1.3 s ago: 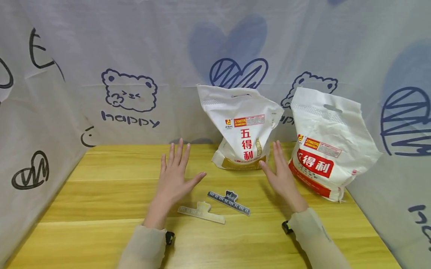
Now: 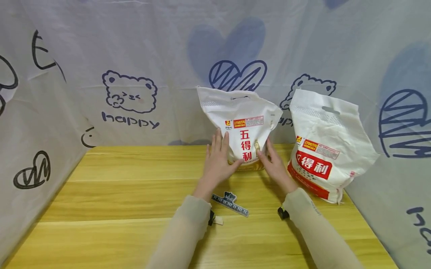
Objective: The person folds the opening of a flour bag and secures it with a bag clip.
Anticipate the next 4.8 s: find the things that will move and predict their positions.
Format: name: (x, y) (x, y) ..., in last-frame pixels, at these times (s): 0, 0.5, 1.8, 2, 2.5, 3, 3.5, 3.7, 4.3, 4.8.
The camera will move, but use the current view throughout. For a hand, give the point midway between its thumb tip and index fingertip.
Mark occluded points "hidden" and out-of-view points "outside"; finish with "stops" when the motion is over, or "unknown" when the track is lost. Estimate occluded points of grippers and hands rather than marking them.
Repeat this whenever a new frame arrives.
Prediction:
white flour bag with gold base: (242, 129) (241, 130) (185, 133) (171, 134) (149, 135) (143, 136) (146, 136) stops
left hand: (232, 145) (232, 146) (177, 150) (165, 151) (142, 152) (136, 151) (134, 133) (137, 120) (150, 100) (155, 103)
right hand: (260, 142) (259, 143) (210, 147) (199, 148) (178, 148) (174, 147) (185, 137) (188, 129) (183, 115) (176, 116)

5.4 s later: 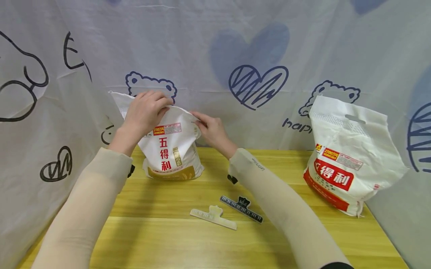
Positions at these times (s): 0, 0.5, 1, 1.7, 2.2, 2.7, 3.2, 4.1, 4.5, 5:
left hand: (171, 107) (168, 113) (161, 120) (155, 126) (160, 125) (159, 116) stops
right hand: (193, 118) (192, 121) (189, 129) (186, 135) (184, 132) (188, 127) (190, 126) (191, 129) (196, 130) (202, 136)

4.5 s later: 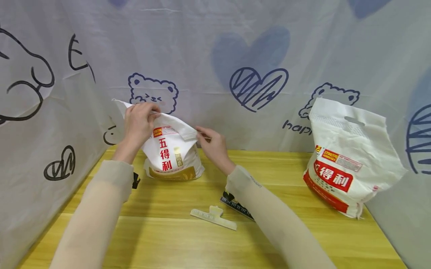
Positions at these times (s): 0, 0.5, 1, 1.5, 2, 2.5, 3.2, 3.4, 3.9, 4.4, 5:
cream bag clip: (214, 217) (214, 217) (214, 217) (214, 217) (214, 217) (214, 217) (214, 219) (214, 218) (214, 218) (212, 213) (209, 198)
right hand: (197, 131) (203, 136) (205, 153) (208, 174) (208, 192) (208, 202) (210, 206) (210, 207) (209, 205) (209, 200) (209, 188)

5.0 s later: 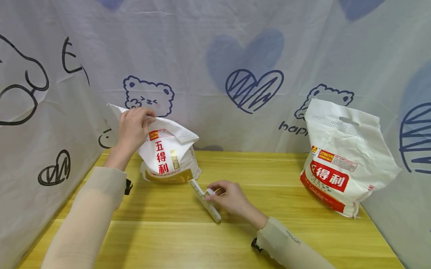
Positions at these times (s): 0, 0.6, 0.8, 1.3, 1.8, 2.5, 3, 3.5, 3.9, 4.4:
cream bag clip: (206, 200) (202, 184) (201, 177) (198, 163) (194, 153) (189, 139) (186, 132) (182, 123) (179, 122) (176, 126)
right hand: (206, 190) (204, 175) (204, 171) (201, 160) (198, 150) (193, 137) (189, 128) (187, 121) (183, 119) (180, 122)

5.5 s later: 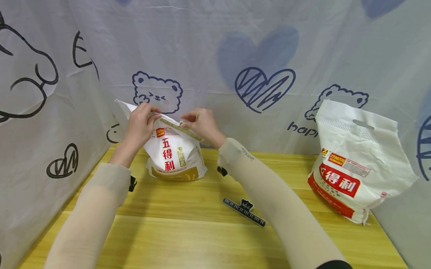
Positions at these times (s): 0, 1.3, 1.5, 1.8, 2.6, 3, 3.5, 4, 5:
left hand: (161, 115) (166, 112) (169, 115) (173, 118) (205, 126) (226, 129) (251, 130) (280, 136) (320, 153)
right hand: (182, 124) (192, 124) (198, 124) (208, 126) (246, 138) (274, 140) (325, 147) (378, 164) (366, 173)

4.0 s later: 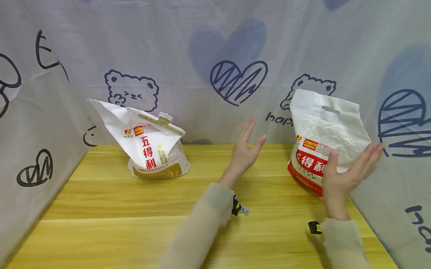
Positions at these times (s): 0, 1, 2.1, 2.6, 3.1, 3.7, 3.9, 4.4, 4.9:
white flour bag with red base: (326, 143) (326, 144) (315, 143) (295, 138) (271, 132) (242, 130) (234, 130) (223, 130) (223, 130)
left hand: (257, 127) (295, 142) (291, 143) (272, 142) (252, 140) (227, 137) (219, 138) (208, 140) (208, 140)
right hand: (344, 147) (337, 156) (331, 154) (316, 144) (290, 138) (263, 131) (256, 131) (244, 131) (244, 131)

